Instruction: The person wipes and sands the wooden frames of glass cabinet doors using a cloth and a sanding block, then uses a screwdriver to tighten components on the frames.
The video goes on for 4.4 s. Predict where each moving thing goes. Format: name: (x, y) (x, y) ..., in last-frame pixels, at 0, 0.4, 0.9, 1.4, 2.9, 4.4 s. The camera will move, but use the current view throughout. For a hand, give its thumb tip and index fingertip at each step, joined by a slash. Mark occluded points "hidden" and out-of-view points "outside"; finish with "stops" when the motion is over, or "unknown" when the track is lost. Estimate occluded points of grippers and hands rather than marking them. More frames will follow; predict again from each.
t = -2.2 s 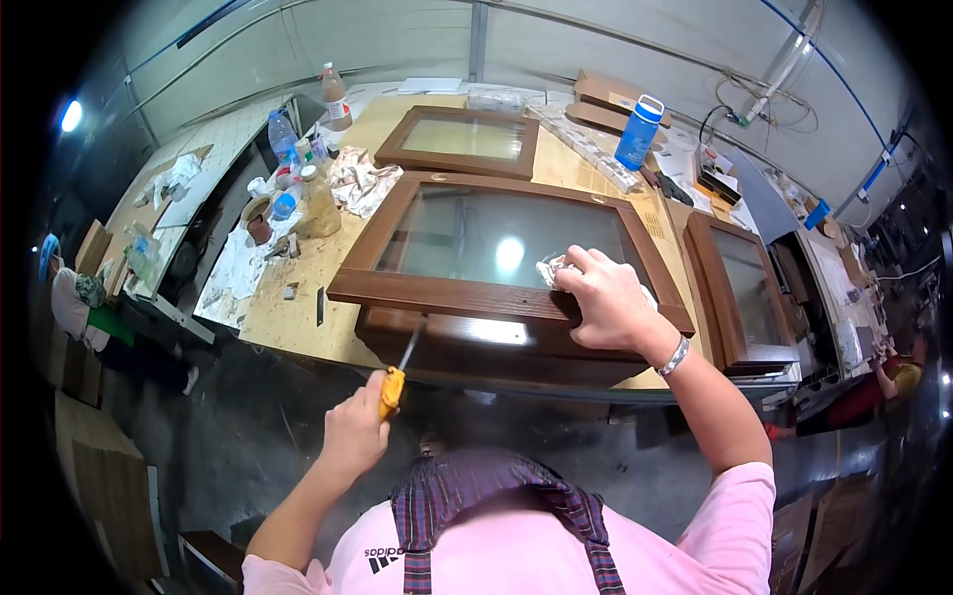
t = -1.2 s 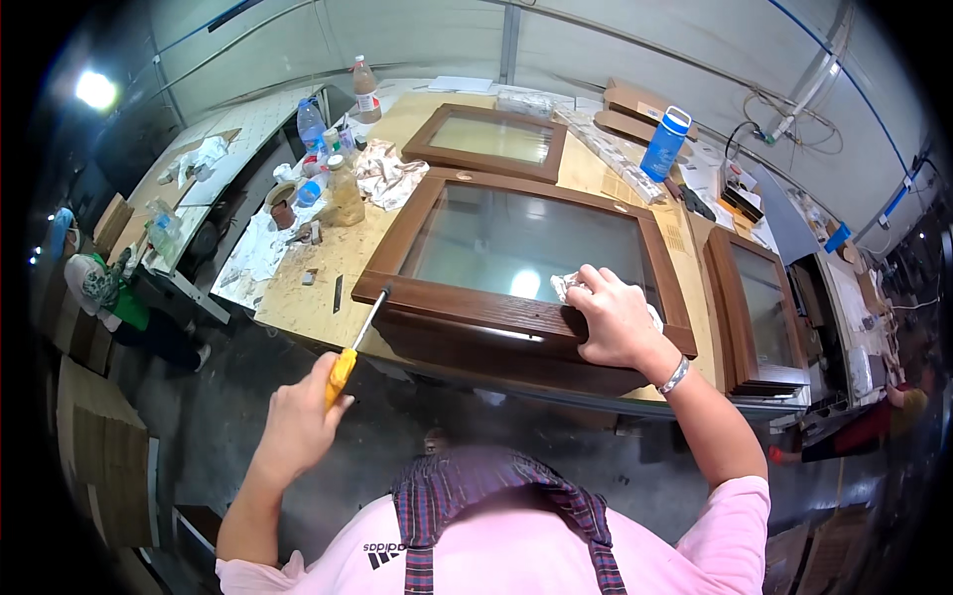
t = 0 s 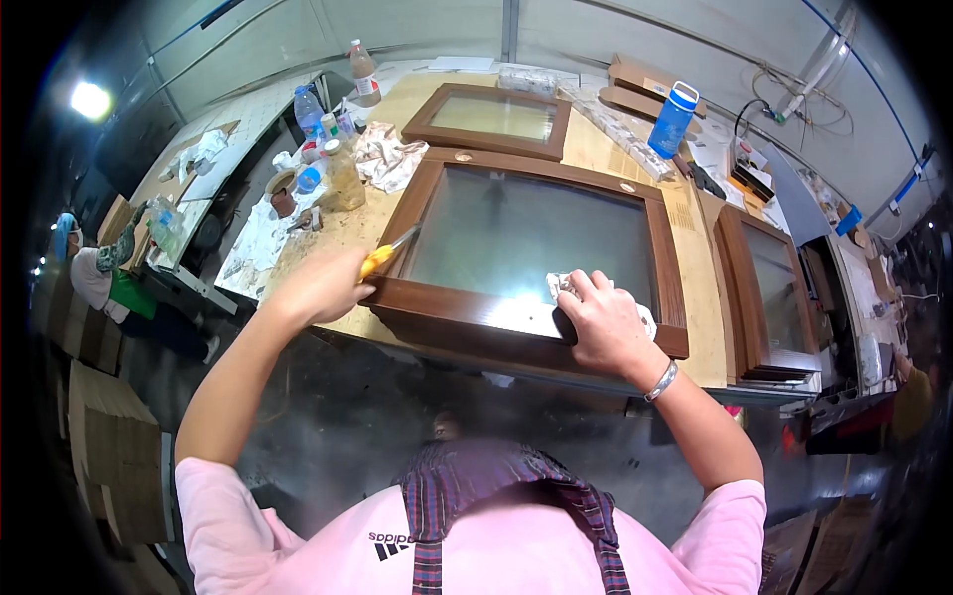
yellow-handled tool with metal shaft: (380, 259) (368, 315) (443, 364) (408, 372) (251, 252) (298, 228)
stained white wiping cloth: (573, 289) (578, 289) (578, 291) (584, 290) (605, 309) (670, 312)
large wood-framed glass cabinet door: (530, 238) (537, 239) (544, 242) (538, 241) (528, 255) (581, 237)
left hand: (367, 286)/(356, 266) (358, 351)/(354, 316) (428, 398)/(435, 354) (396, 405)/(398, 360) (265, 250)/(255, 257) (650, 297)/(667, 296)
right hand: (584, 331)/(573, 307) (590, 327)/(578, 307) (585, 331)/(571, 303) (584, 329)/(576, 307) (606, 367)/(595, 320) (671, 348)/(674, 337)

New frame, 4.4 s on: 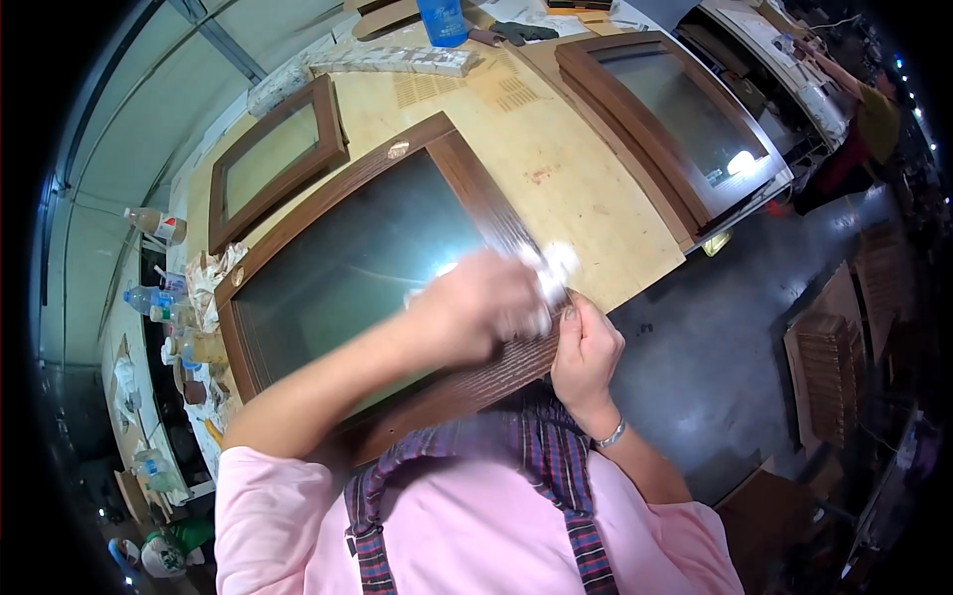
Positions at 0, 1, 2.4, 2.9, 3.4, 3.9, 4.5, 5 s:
stained white wiping cloth: (536, 280) (523, 243) (403, 174) (488, 359) (358, 322) (314, 232) (293, 249) (264, 271)
large wood-framed glass cabinet door: (372, 275) (370, 296) (368, 302) (375, 297) (373, 303) (377, 299) (369, 307) (369, 304)
left hand: (499, 279)/(517, 266) (528, 278)/(526, 245) (418, 205)/(437, 190) (468, 369)/(491, 352) (355, 344)/(355, 340) (321, 250)/(322, 237) (316, 261)/(320, 247) (288, 277)/(295, 268)
right hand: (570, 311)/(568, 290) (580, 302)/(574, 286) (580, 302)/(574, 291) (584, 305)/(579, 288) (581, 305)/(576, 292) (505, 236)/(533, 211) (494, 234)/(523, 214) (495, 235)/(526, 218)

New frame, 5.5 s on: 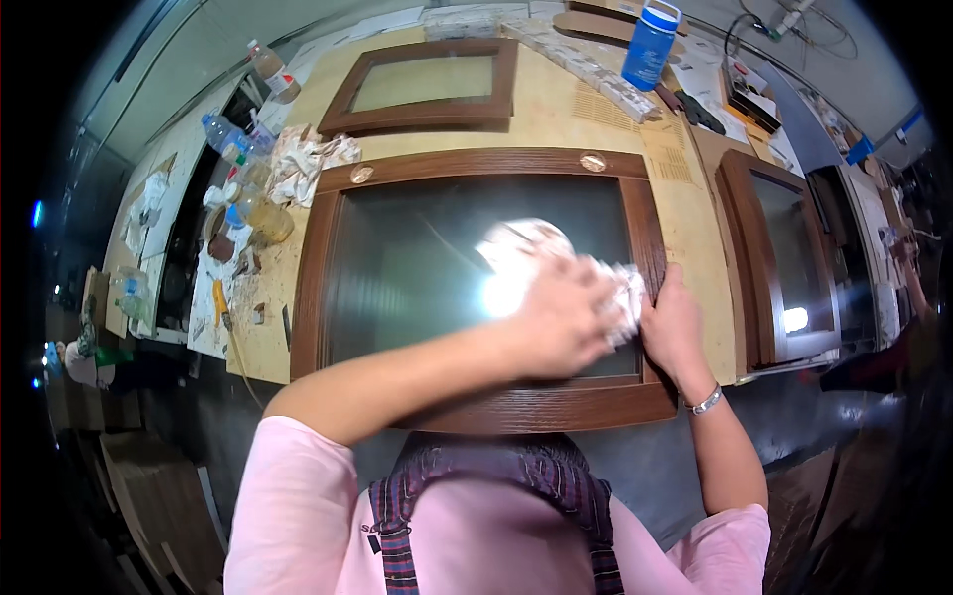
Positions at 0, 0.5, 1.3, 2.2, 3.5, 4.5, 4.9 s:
stained white wiping cloth: (563, 277) (445, 335) (318, 279) (326, 224) (560, 298) (289, 362) (306, 319)
large wood-framed glass cabinet door: (479, 278) (491, 280) (503, 269) (508, 279) (493, 262) (519, 267) (512, 250)
left hand: (598, 340)/(610, 322) (433, 361)/(437, 348) (334, 280)/(315, 266) (251, 174)/(268, 151) (664, 403)/(680, 383) (280, 304)/(285, 299) (315, 254)/(328, 247)
right hand: (639, 284)/(665, 284) (650, 283)/(670, 279) (673, 248)/(675, 258) (667, 248)/(668, 261) (659, 236)/(660, 242) (686, 243)/(676, 251) (701, 224)/(716, 252)

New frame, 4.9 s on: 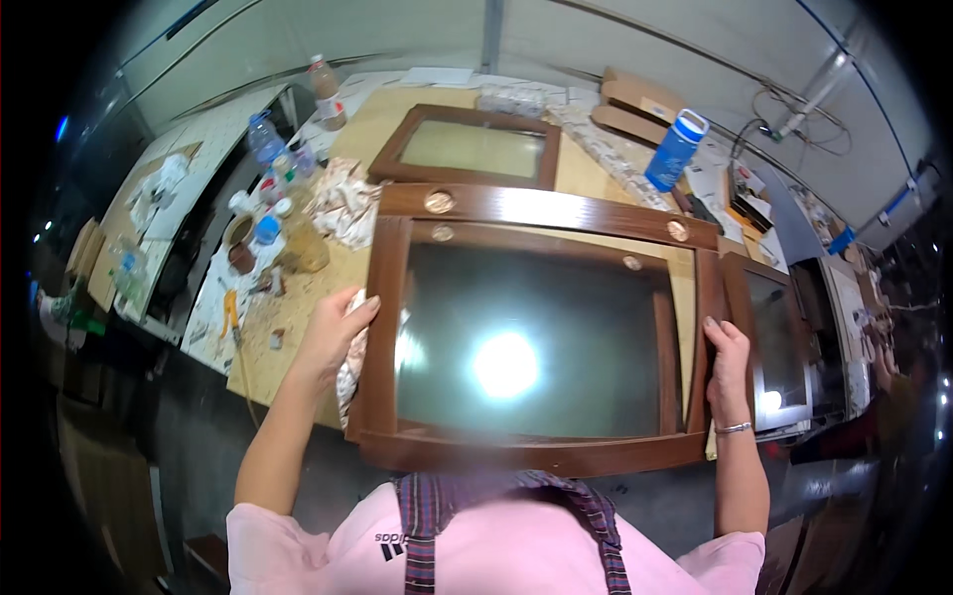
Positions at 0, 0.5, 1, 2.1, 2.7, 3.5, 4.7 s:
stained white wiping cloth: (353, 364) (334, 357) (324, 320) (282, 373) (325, 384) (424, 350) (434, 348)
large wood-framed glass cabinet door: (543, 327) (533, 329) (530, 315) (548, 334) (528, 350) stops
small brown-gray sanding block: (277, 339) hidden hidden hidden (279, 319) (698, 276) (678, 302)
left hand: (374, 304)/(385, 299) (360, 291)/(368, 288) (355, 264)/(362, 266) (207, 344)/(219, 349) (282, 330)/(276, 322) (548, 352)/(547, 338) (543, 347)/(541, 340)
right hand: (706, 316)/(716, 339) (703, 318)/(694, 321) (697, 311)/(690, 321) (695, 332)/(713, 351) (565, 340)/(576, 346) (703, 280)/(693, 273) (676, 301)/(671, 296)

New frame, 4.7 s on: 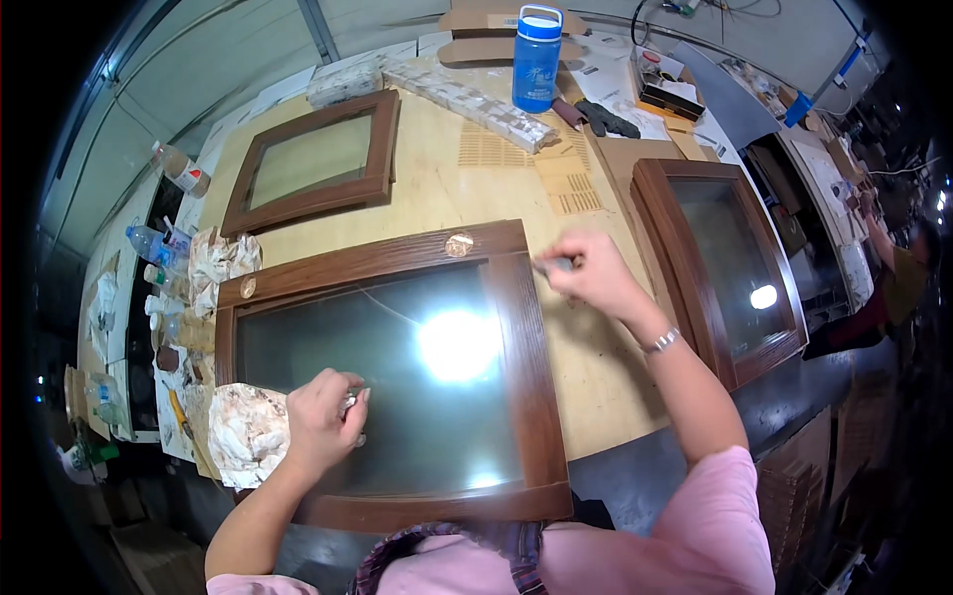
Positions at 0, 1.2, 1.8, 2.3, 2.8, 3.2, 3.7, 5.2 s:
stained white wiping cloth: (253, 431) (256, 430) (254, 430) (351, 386) (336, 354) (373, 446) (282, 416) (332, 358)
large wood-framed glass cabinet door: (387, 375) (387, 375) (387, 375) (387, 375) (387, 375) (387, 375) (387, 375) (417, 348)
small brown-gray sanding block: (557, 263) (541, 243) (552, 230) (577, 227) (545, 217) (535, 195) (492, 264) (211, 440)
left hand: (363, 392)/(355, 387) (373, 386)/(363, 384) (374, 389)/(364, 388) (500, 320)/(515, 301) (484, 279)/(490, 255) (548, 463)/(573, 452) (408, 448)/(353, 400) (289, 350)/(288, 328)
right hand: (547, 267)/(543, 259) (529, 264)/(509, 260) (527, 250)/(506, 243) (568, 241)/(556, 233) (549, 240)/(537, 236) (538, 232)/(530, 229) (448, 353)/(434, 311) (563, 291)/(595, 316)

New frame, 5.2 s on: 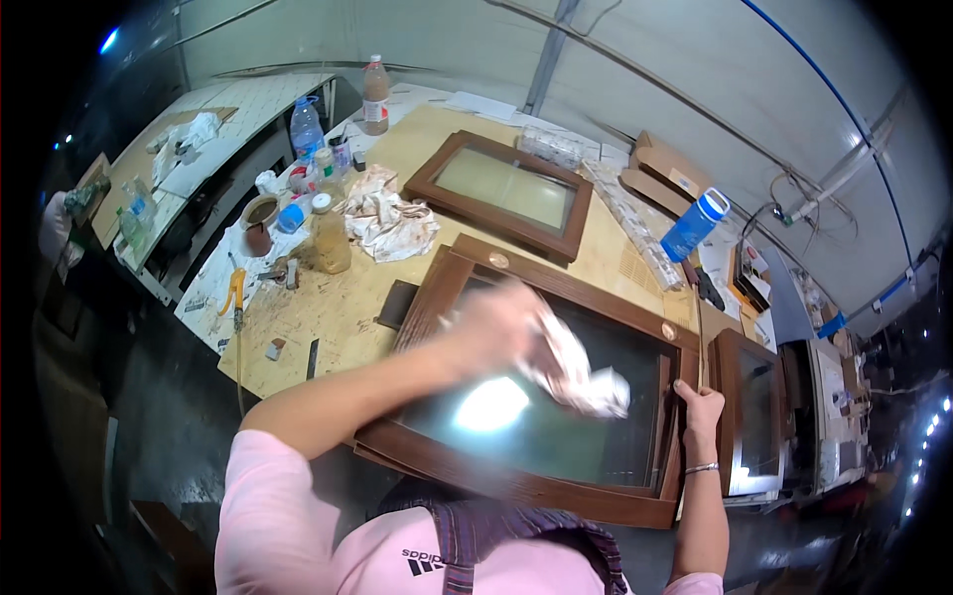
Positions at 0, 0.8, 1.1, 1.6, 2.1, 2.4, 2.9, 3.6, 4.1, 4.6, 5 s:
stained white wiping cloth: (558, 357) (340, 272) (384, 373) (401, 399) (239, 311) (623, 501) (547, 494) (528, 457) (472, 429) (481, 416) (484, 413)
large wood-framed glass cabinet door: (539, 384) (593, 258) (574, 335) (541, 387) (550, 392) (526, 383) stops
small brown-gray sanding block: (276, 350) (276, 350) (276, 350) (276, 350) (276, 350) (276, 350) (276, 350) (276, 350) (275, 354) (382, 282) (437, 279)
left hand: (523, 332)/(536, 316) (299, 176)/(313, 159) (352, 283)/(354, 264) (353, 382)/(371, 361) (193, 301)/(198, 262) (601, 515)/(635, 486) (480, 509)/(493, 497) (506, 492)/(540, 476) (277, 362)/(265, 349) (372, 287)/(379, 270) (426, 280)/(441, 272)
right hand: (679, 383)/(695, 403) (763, 339)/(791, 311) (737, 383)/(740, 382) (675, 445)/(677, 440) (674, 449)/(673, 444) (679, 431)/(685, 411) (661, 447)/(679, 420) (528, 512)/(535, 427) (473, 444)/(480, 410) (464, 447)/(477, 415) (461, 451)/(475, 416)

